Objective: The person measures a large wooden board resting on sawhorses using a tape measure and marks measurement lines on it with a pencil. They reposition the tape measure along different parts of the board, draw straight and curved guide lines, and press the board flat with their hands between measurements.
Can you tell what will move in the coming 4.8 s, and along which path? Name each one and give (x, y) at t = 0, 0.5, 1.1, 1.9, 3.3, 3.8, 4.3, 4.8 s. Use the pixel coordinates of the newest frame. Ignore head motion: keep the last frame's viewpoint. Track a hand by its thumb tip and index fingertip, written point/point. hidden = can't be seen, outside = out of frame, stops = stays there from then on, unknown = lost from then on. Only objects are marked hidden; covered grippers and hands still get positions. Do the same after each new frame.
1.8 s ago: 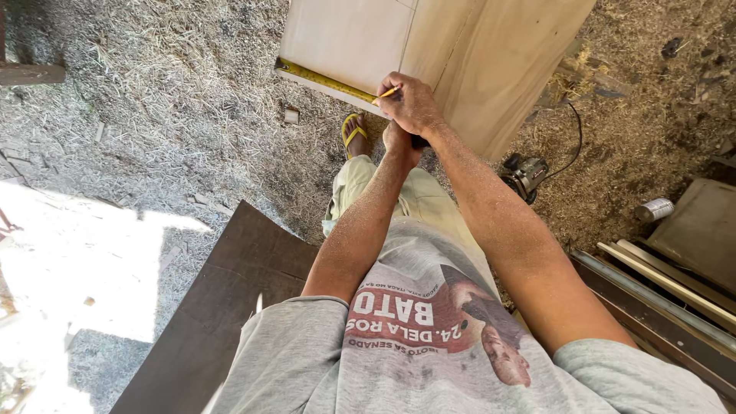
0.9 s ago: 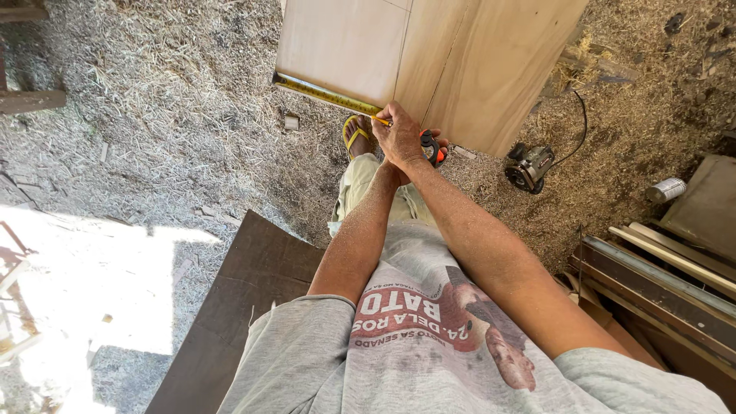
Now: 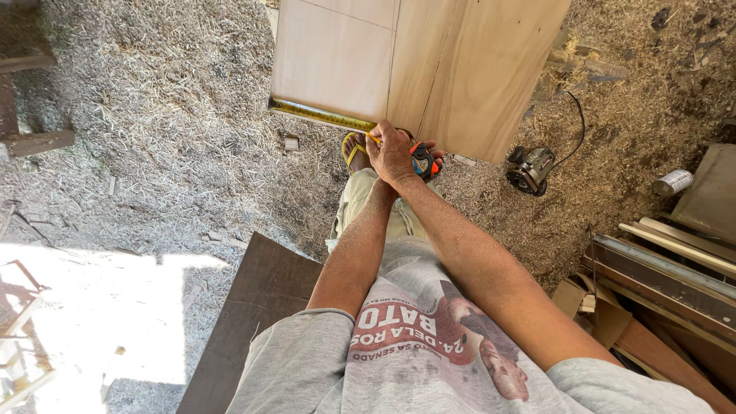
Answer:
black and orange tape measure: (423, 162) (433, 186) (426, 204) (410, 209) (391, 205) (378, 216) (403, 284) (488, 274)
yellow pencil: (374, 138) (387, 162) (380, 184) (343, 186) (311, 173) (318, 190) (437, 269) (568, 270)
left hand: (392, 118)/(442, 129) (404, 148)/(450, 157) (400, 169)/(442, 177) (394, 170)/(431, 183) (373, 164)/(409, 182) (354, 177)/(379, 186) (425, 252)/(428, 256) (515, 251)/(512, 259)
right hand: (364, 133)/(373, 128) (379, 160)/(388, 157) (373, 180)/(381, 177) (333, 184)/(342, 181) (303, 170)/(311, 169) (307, 183)/(316, 182) (435, 260)/(439, 262) (564, 262)/(559, 261)

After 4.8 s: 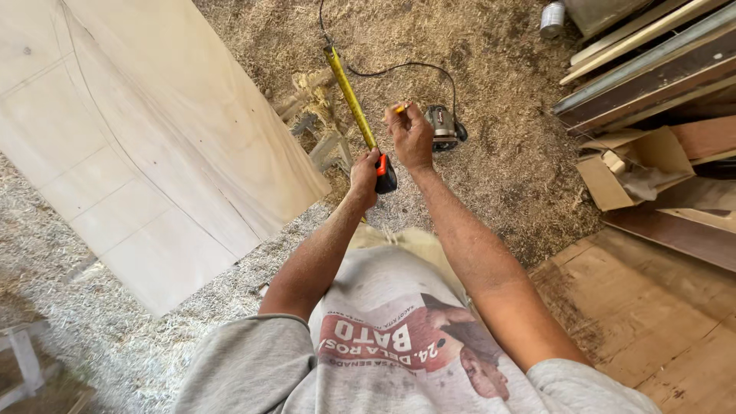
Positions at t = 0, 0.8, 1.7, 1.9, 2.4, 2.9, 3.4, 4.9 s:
black and orange tape measure: (385, 176) (380, 43) outside outside outside outside outside outside
yellow pencil: (400, 109) outside outside outside outside outside outside outside
left hand: (377, 141)/(385, 148) (358, 15)/(367, 20) outside outside outside outside outside outside
right hand: (387, 109)/(390, 112) outside outside outside outside outside outside outside

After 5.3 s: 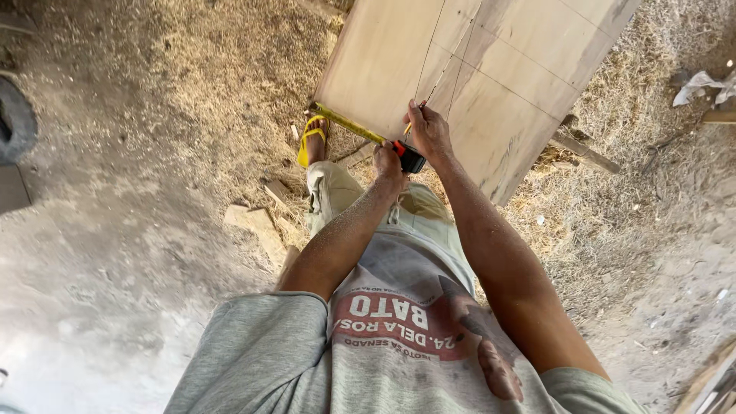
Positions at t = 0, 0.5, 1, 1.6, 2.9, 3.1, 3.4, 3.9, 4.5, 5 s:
black and orange tape measure: (408, 158) (397, 142) (428, 167) (447, 175) (482, 173) (482, 172) (487, 171) (491, 171) (496, 168) (496, 165)
yellow pencil: (412, 121) (400, 101) (400, 111) (413, 110) (420, 139) (418, 140) (420, 136) (426, 135) (431, 136) (431, 131)
left hand: (383, 126)/(392, 125) (375, 114)/(389, 122) (402, 132)/(411, 134) (430, 145)/(433, 140) (453, 124)/(463, 133) (456, 129)/(466, 138) (458, 136)/(467, 142) (464, 138)/(474, 145) (474, 133)/(484, 143) (474, 131)/(483, 141)
right hand: (407, 92)/(403, 115) (388, 85)/(390, 104) (392, 110)/(393, 111) (405, 106)/(406, 106) (409, 131)/(417, 125) (405, 133)/(416, 127) (408, 127)/(418, 123) (415, 127)/(424, 122) (419, 127)/(429, 122) (421, 122)/(429, 119)

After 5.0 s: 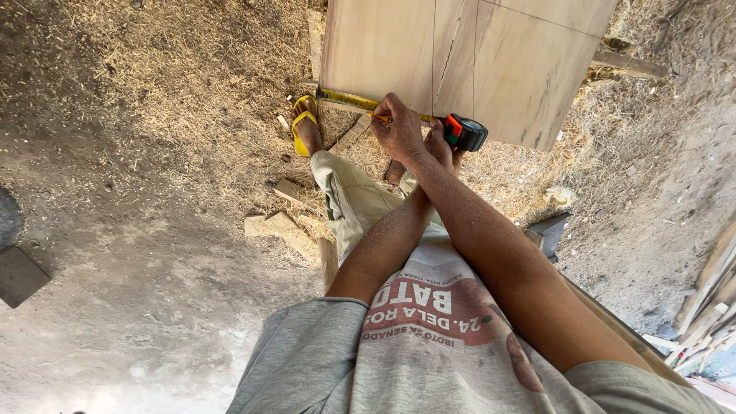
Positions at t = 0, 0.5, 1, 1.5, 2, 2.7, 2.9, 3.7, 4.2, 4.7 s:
black and orange tape measure: (466, 133) (463, 128) (393, 120) (329, 72) (339, 64) (333, 66) (329, 69) (299, 72) (311, 79) (341, 94)
yellow pencil: (381, 117) (380, 112) (439, 51) (425, 69) (426, 90) (418, 89) (417, 90) (414, 74) (420, 76) (424, 72)
left hand: (430, 101)/(444, 109) (429, 96)/(443, 107) (399, 76)/(404, 82) (344, 71)/(333, 68) (356, 69)/(337, 51) (334, 56)/(317, 58) (335, 66)/(314, 60) (340, 51)/(320, 54) (350, 68)/(326, 63) (384, 83)/(364, 85)
right hand: (366, 109)/(374, 104) (365, 105)/(372, 101) (426, 42)/(421, 33) (418, 62)/(416, 56) (405, 72)/(418, 75) (395, 76)/(414, 84) (391, 78)/(409, 84) (400, 50)/(400, 71) (396, 57)/(406, 65) (427, 47)/(408, 59)

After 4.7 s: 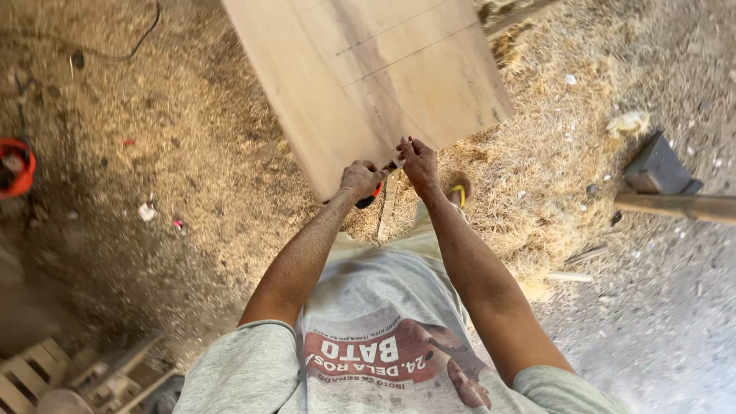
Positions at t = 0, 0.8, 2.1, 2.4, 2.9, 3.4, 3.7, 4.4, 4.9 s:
black and orange tape measure: (369, 194) (670, 93) outside outside outside outside outside outside outside
left hand: (391, 169)/(380, 178) (650, 92)/(636, 105) outside outside outside outside outside outside outside
right hand: (398, 132)/(394, 145) (639, 79)/(630, 101) outside outside outside outside outside outside outside

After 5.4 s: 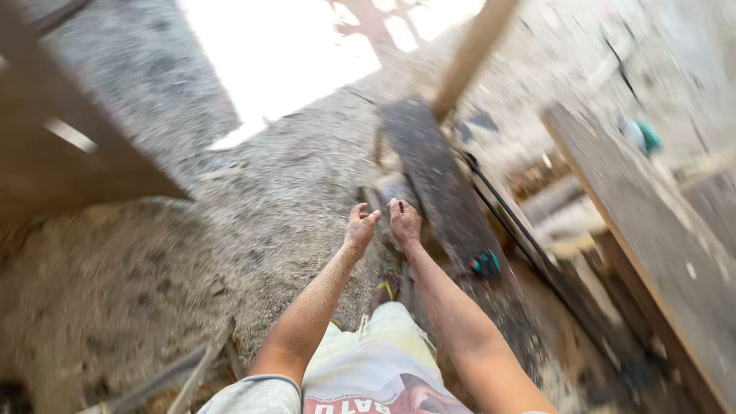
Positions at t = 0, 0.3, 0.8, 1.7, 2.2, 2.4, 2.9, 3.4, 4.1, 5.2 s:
left hand: (382, 208)/(366, 198) (196, 264)/(197, 259) outside outside outside outside outside outside outside outside
right hand: (391, 194)/(389, 201) (195, 257)/(207, 254) outside outside outside outside outside outside outside outside

